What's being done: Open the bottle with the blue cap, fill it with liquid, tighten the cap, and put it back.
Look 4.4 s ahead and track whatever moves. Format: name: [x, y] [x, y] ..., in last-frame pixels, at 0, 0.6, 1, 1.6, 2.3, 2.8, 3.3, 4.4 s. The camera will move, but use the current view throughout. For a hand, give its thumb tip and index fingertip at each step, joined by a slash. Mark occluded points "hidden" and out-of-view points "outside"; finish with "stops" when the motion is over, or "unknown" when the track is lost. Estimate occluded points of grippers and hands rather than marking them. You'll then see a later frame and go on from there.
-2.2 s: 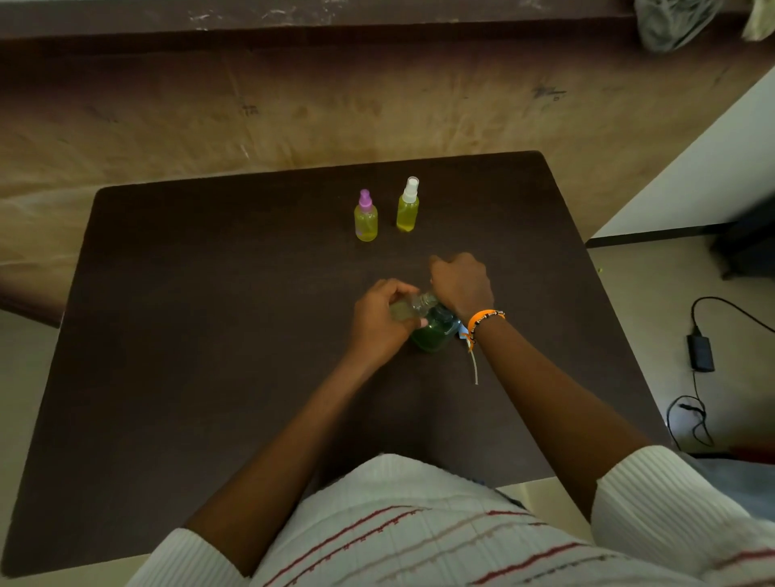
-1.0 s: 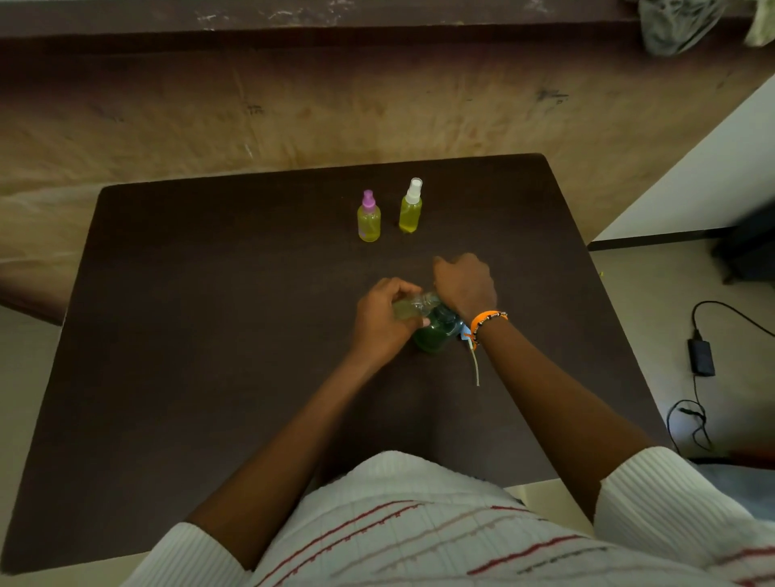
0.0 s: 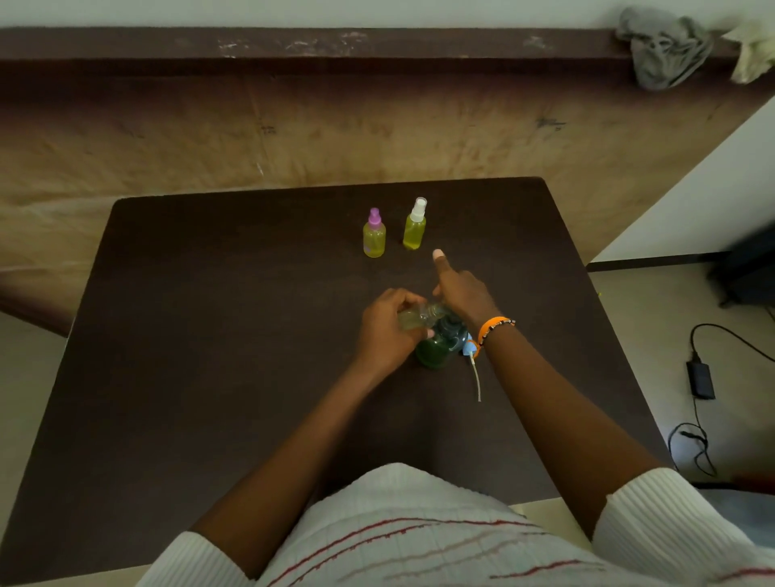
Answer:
right hand: [433, 246]/[432, 286] [441, 245]/[434, 290] [440, 244]/[437, 288] [433, 243]/[435, 288] [451, 227]/[438, 273] [446, 232]/[437, 281] [440, 239]/[440, 284] [447, 252]/[444, 287]

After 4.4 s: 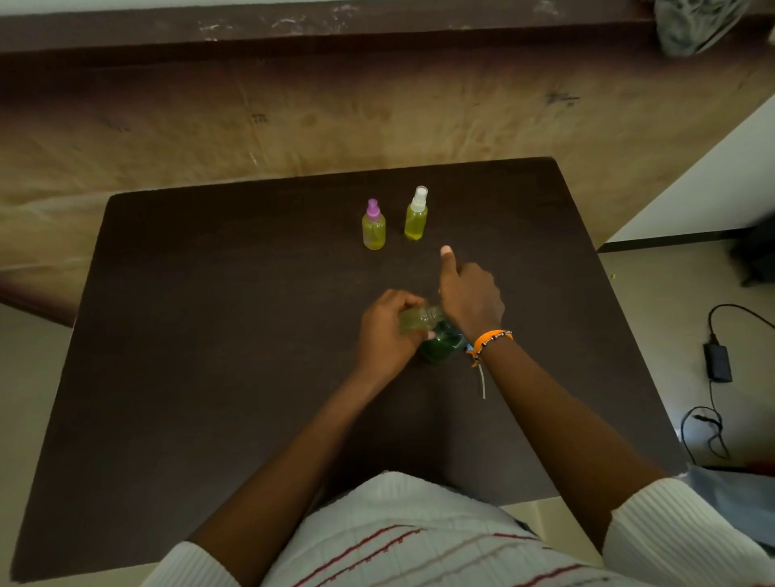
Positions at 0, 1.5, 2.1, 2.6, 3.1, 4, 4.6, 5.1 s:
right hand: [448, 244]/[446, 280] [432, 241]/[433, 287] [432, 246]/[432, 287] [433, 248]/[435, 285] [439, 257]/[441, 287] [436, 252]/[443, 286] [439, 252]/[446, 286] [440, 245]/[447, 282]

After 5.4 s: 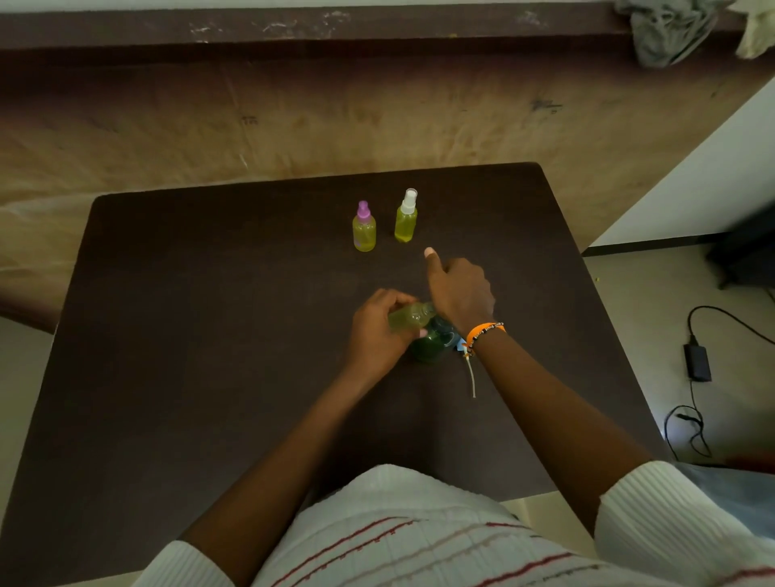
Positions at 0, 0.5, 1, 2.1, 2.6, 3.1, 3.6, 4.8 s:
blue spray cap with dip tube: [461, 346] [461, 346] [461, 346] [461, 346] [461, 346] [461, 346] [461, 346] [467, 318]
left hand: [425, 333]/[418, 307] [425, 334]/[418, 307] [425, 333]/[420, 308] [427, 334]/[420, 308] [429, 335]/[420, 309] [430, 334]/[421, 309] [424, 334]/[420, 309] [410, 311]/[407, 286]
right hand: [429, 245]/[435, 282] [433, 239]/[436, 286] [431, 239]/[437, 285] [434, 246]/[437, 281] [432, 247]/[442, 280] [431, 245]/[437, 280] [442, 243]/[421, 293] [460, 308]/[468, 328]

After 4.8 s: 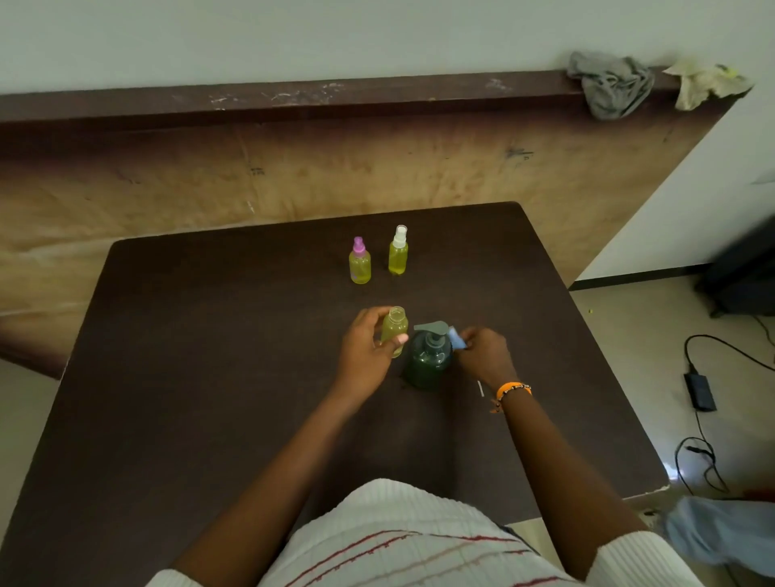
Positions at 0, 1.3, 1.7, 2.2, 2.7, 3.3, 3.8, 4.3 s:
blue spray cap with dip tube: [457, 340] [404, 293] [406, 306] stops
left hand: [402, 335]/[399, 311] [414, 328]/[403, 307] stops
right hand: [451, 333]/[460, 353] [400, 311]/[396, 286] [409, 319]/[388, 285] [410, 318]/[393, 288] [405, 318]/[391, 281] [412, 322]/[400, 285] [396, 321]/[399, 301] [401, 313]/[394, 295]

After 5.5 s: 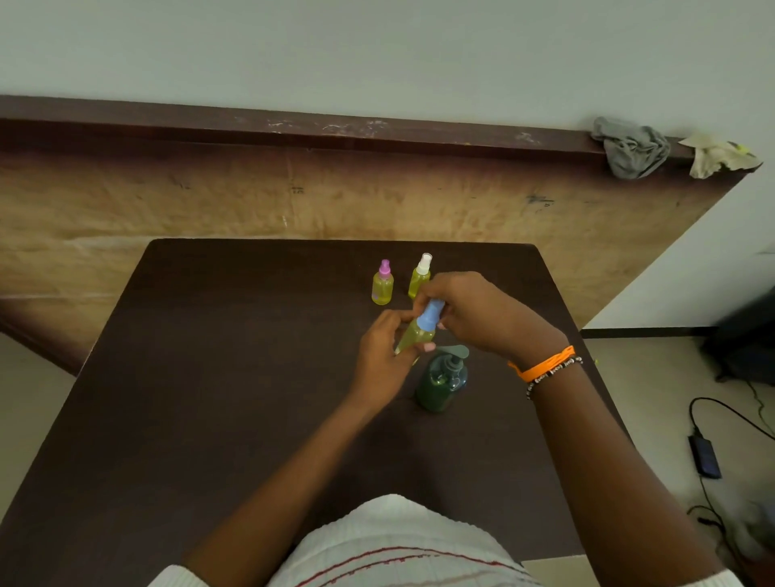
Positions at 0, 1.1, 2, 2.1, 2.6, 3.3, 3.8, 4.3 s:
small clear spray bottle: [414, 338] [418, 340] [414, 327] [416, 334] [415, 346] [381, 321] [345, 291] [339, 286]
blue spray cap with dip tube: [431, 315] [435, 312] [431, 275] [430, 276] [425, 290] [389, 287] [351, 269] [342, 267]
left hand: [438, 342]/[428, 315] [437, 346]/[433, 323] [424, 314]/[433, 300] [425, 313]/[441, 313] [429, 329]/[442, 333] [393, 320]/[392, 304] [334, 326]/[333, 311] [323, 329]/[325, 313]
right hand: [439, 319]/[419, 313] [426, 321]/[431, 310] [407, 285]/[433, 290] [417, 282]/[416, 281] [407, 292]/[398, 290] [377, 303]/[377, 289] [352, 283]/[351, 275] [347, 280]/[344, 271]

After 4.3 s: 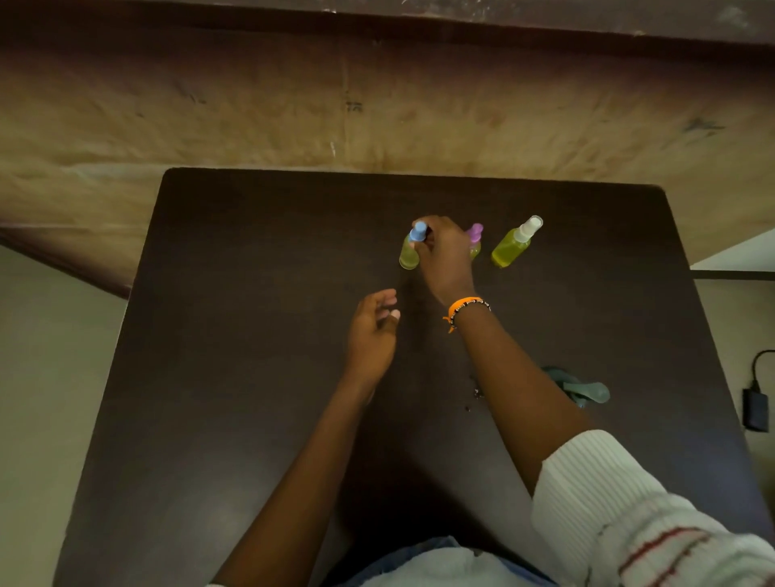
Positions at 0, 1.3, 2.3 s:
green pump dispenser bottle: [563, 390] [563, 390] [559, 297]
left hand: [392, 313]/[394, 291] [477, 380]/[479, 360] [477, 354]/[487, 334]
right hand: [421, 246]/[416, 231] [529, 451]/[539, 455] [526, 314]/[571, 275]

